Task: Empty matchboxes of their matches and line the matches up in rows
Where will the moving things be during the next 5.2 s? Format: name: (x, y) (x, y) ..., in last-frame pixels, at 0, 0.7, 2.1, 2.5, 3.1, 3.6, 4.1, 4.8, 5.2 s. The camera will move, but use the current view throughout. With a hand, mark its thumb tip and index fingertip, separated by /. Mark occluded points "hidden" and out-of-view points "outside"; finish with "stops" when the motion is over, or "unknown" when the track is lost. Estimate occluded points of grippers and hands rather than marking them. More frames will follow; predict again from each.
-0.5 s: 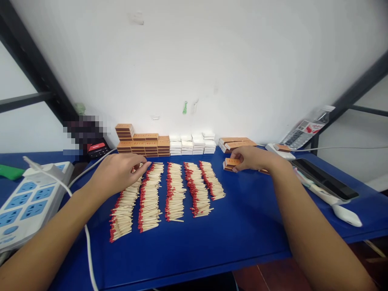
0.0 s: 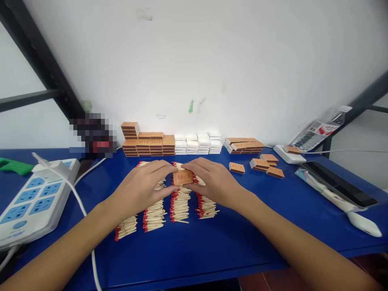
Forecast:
orange matchbox sleeve: (183, 177) (177, 168) (225, 160) stops
orange matchbox sleeve: (237, 168) (237, 168) (237, 168) (201, 165) (178, 173) (185, 169) (181, 167) (194, 157) (216, 139)
white matchbox tray with matches: hidden (166, 172) (122, 168) stops
white matchbox tray with matches: hidden hidden hidden hidden hidden (170, 172) (167, 168) (142, 161) (119, 178)
left hand: (178, 186)/(179, 171) (172, 176)/(173, 165) (122, 171)/(116, 167) (172, 180)/(172, 161) (177, 181)/(176, 168) (174, 181)/(169, 166) (167, 176)/(161, 168) (139, 169)/(133, 163) (114, 186)/(109, 176)
right hand: (184, 184)/(180, 170) (185, 171)/(188, 171) (239, 176)/(242, 170) (207, 174)/(204, 162) (185, 179)/(190, 173) (188, 171)/(195, 177) (186, 170)/(194, 178) (200, 157)/(206, 164) (219, 140)/(225, 148)

